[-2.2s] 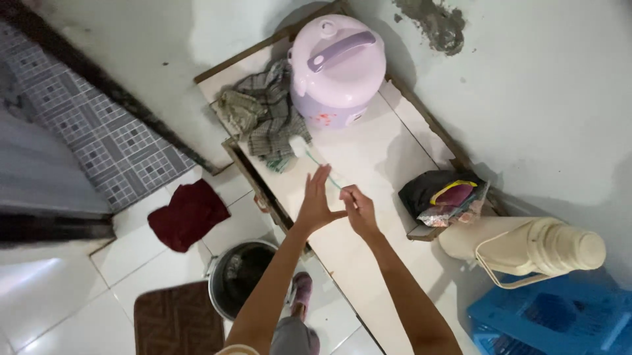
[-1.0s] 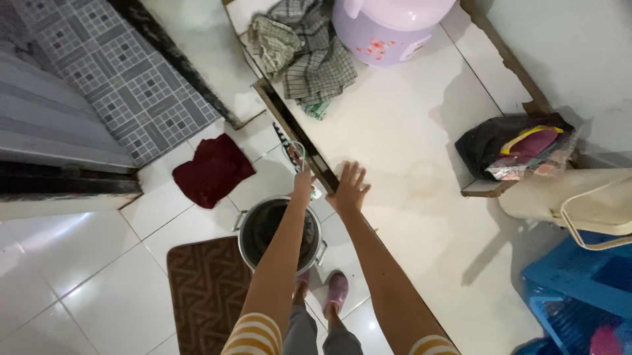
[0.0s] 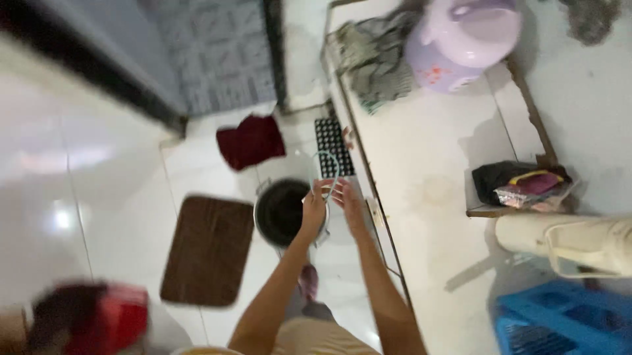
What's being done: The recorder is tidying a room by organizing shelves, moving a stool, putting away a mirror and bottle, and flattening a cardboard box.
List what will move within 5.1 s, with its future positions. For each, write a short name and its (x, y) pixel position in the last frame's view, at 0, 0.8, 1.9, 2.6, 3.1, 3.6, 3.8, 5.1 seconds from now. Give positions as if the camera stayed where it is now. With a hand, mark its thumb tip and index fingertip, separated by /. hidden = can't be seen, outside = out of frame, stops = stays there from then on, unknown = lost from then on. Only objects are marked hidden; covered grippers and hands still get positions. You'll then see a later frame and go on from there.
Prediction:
white charger with teal cable: (328, 177) outside outside outside outside outside outside outside
left hand: (320, 188)/(331, 184) outside outside outside outside unknown
right hand: (349, 187)/(340, 179) (23, 313)/(43, 322) outside outside outside outside outside outside

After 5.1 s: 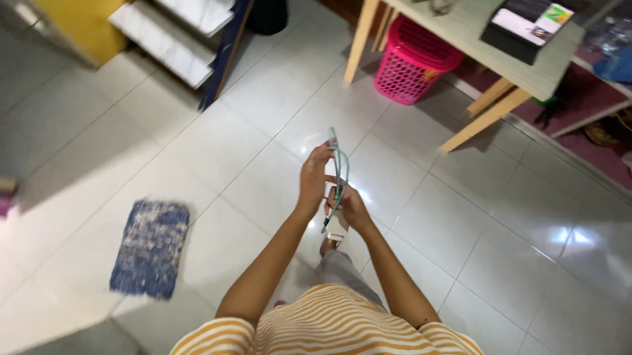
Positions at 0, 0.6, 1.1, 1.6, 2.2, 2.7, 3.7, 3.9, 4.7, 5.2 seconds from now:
white charger with teal cable: (338, 197) (439, 94) (470, 41) (460, 39) (469, 32) outside stops
left hand: (327, 151)/(337, 142) (430, 48)/(432, 58) (451, 33)/(447, 41) (464, 42)/(453, 38) (473, 39)/(462, 38) outside outside outside outside outside
right hand: (342, 191)/(323, 179) (435, 88)/(432, 104) (476, 26)/(467, 38) (459, 32)/(457, 41) (472, 25)/(470, 27) outside outside outside outside outside

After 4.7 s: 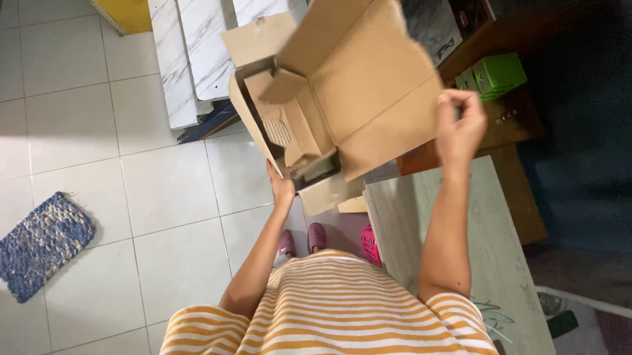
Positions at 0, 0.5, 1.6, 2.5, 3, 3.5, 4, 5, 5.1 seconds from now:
open cardboard box: (286, 128) (333, 116) (393, 177) (521, 248) stops
torn cardboard sheet: (355, 89) (323, 132) (534, 163) (541, 202) (527, 192) (499, 172) (492, 168) (517, 172) (523, 176)
left hand: (286, 175)/(265, 157) (298, 170)/(279, 153) (356, 183)/(347, 160) (451, 193)/(471, 197) (460, 217)/(459, 177) (437, 160)/(440, 164) (466, 170)/(450, 167) (496, 126)/(490, 96) (496, 120)/(488, 100)
right hand: (438, 98)/(438, 97) (314, 131)/(322, 111) (554, 219)/(560, 214) (607, 299)/(611, 289) (547, 258)/(548, 253) (513, 249)/(521, 245) (510, 250)/(518, 250) (541, 267)/(543, 262) (554, 273)/(560, 267)

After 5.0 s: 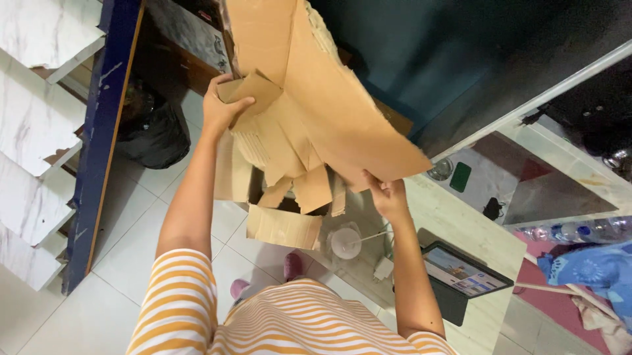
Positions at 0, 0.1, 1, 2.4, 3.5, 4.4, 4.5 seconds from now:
open cardboard box: (276, 197) (276, 197) (276, 197) (300, 161) (171, 150) (167, 205) (161, 211)
torn cardboard sheet: (311, 113) (318, 114) (317, 122) (349, 147) (155, 188) stops
left hand: (250, 96)/(231, 77) (251, 91)/(236, 79) (276, 127)/(295, 121) (272, 172)/(257, 156) (162, 174)/(156, 168) (167, 233)/(154, 235) (167, 236)/(153, 242)
right hand: (363, 174)/(363, 170) (369, 173)/(370, 165) (321, 179)/(330, 164) (330, 151)/(339, 125) (226, 165)/(238, 173) (212, 212)/(215, 212) (204, 211)/(207, 211)

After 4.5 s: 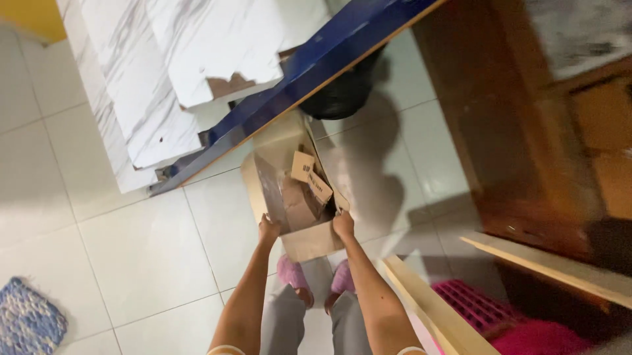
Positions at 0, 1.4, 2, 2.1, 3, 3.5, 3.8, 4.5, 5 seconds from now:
open cardboard box: (296, 192) (267, 154) stops
light wooden table: (494, 316) (494, 316) (494, 316) (494, 316) outside outside outside (561, 336) outside
left hand: (281, 219)/(261, 211) (343, 266)/(332, 248) outside/(459, 354) outside outside/(476, 332) (445, 312)/(400, 262) (415, 242)/(373, 205) (398, 250)/(369, 222) (393, 271)/(380, 268)
right hand: (337, 213)/(338, 211) (363, 253)/(362, 243) outside outside outside outside outside outside outside

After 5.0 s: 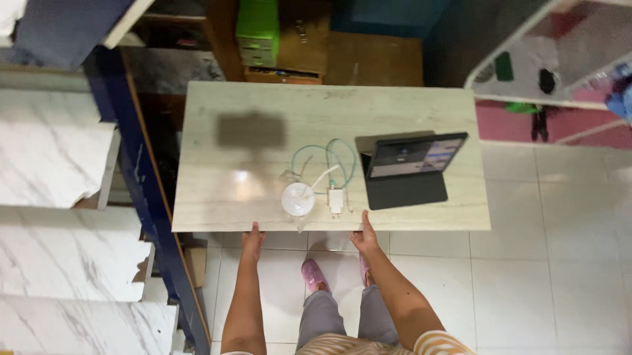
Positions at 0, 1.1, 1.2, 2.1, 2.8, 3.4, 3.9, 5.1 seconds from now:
light wooden table: (331, 156) (318, 200) stops
left hand: (256, 220)/(259, 225) (525, 264)/(528, 260) (548, 247)/(549, 241) outside outside outside outside outside
right hand: (366, 212)/(356, 216) outside outside outside outside outside outside outside

